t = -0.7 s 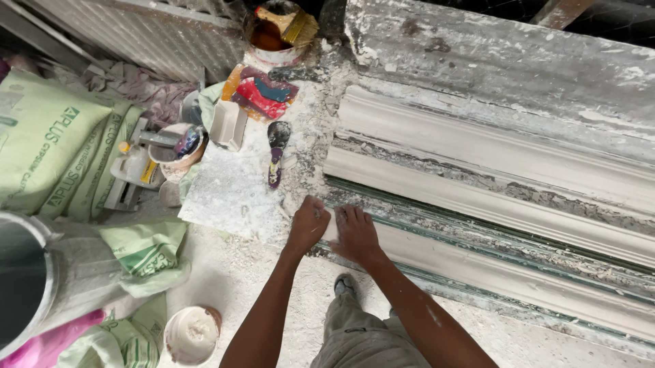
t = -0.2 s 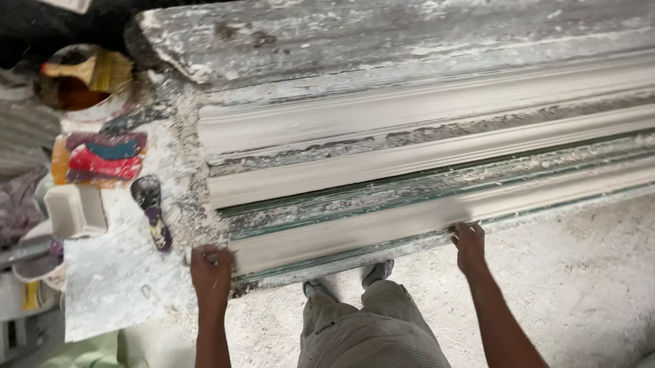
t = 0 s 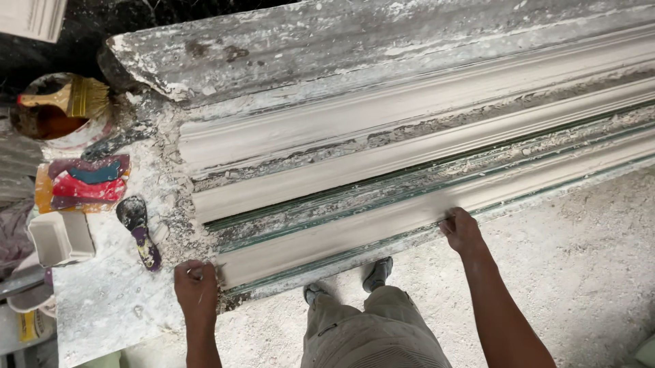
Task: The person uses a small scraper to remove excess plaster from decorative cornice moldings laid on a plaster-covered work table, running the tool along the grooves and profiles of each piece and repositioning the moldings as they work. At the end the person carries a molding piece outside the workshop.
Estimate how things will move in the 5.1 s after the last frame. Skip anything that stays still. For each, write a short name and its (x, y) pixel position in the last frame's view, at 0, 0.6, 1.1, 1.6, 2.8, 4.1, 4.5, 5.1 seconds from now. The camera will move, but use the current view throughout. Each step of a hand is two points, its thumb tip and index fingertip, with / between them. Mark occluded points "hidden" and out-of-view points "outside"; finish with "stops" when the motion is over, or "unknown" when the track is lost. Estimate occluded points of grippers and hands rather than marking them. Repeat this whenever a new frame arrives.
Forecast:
long narrow white plaster cornice molding: (435, 205) (446, 199) (465, 194) (484, 191) (490, 166) (484, 145) (489, 144) (496, 148)
long narrow white plaster cornice molding: (430, 146) (430, 146) (430, 146) (430, 146) (430, 146) hidden (454, 173) (459, 176)
left hand: (209, 264)/(201, 264) (204, 264)/(169, 270) (398, 230)/(404, 232) (366, 229)/(368, 235) (344, 200)/(346, 212) (334, 177)/(333, 194) (338, 174)/(338, 185) (334, 183)/(337, 198)
right hand: (450, 203)/(447, 207) (444, 200)/(448, 202) (431, 202)/(429, 205) (545, 192)/(545, 193) (624, 118)/(631, 136) (639, 93)/outside (632, 95)/(643, 99) (639, 92)/(650, 97)

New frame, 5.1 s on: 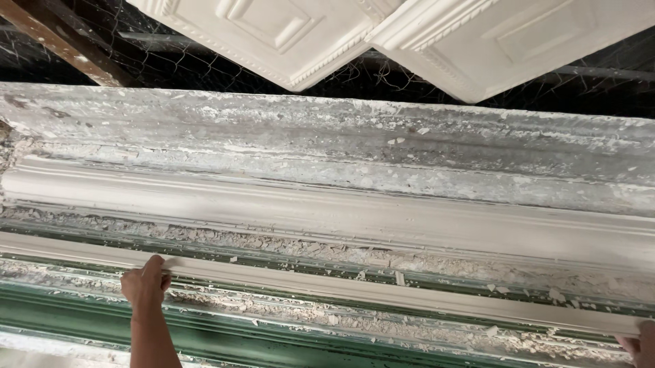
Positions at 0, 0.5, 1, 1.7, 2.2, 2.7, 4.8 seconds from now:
long narrow white plaster cornice molding: (358, 291) (328, 329) outside outside hidden hidden hidden
long narrow white plaster cornice molding: (358, 295) (330, 332) outside (116, 354) outside hidden hidden
left hand: (158, 257)/(159, 271) (144, 293)/(150, 313) (117, 339)/(119, 360) unknown
right hand: (618, 303)/(645, 316) (611, 314)/(647, 327) (572, 338)/(603, 338) outside unknown

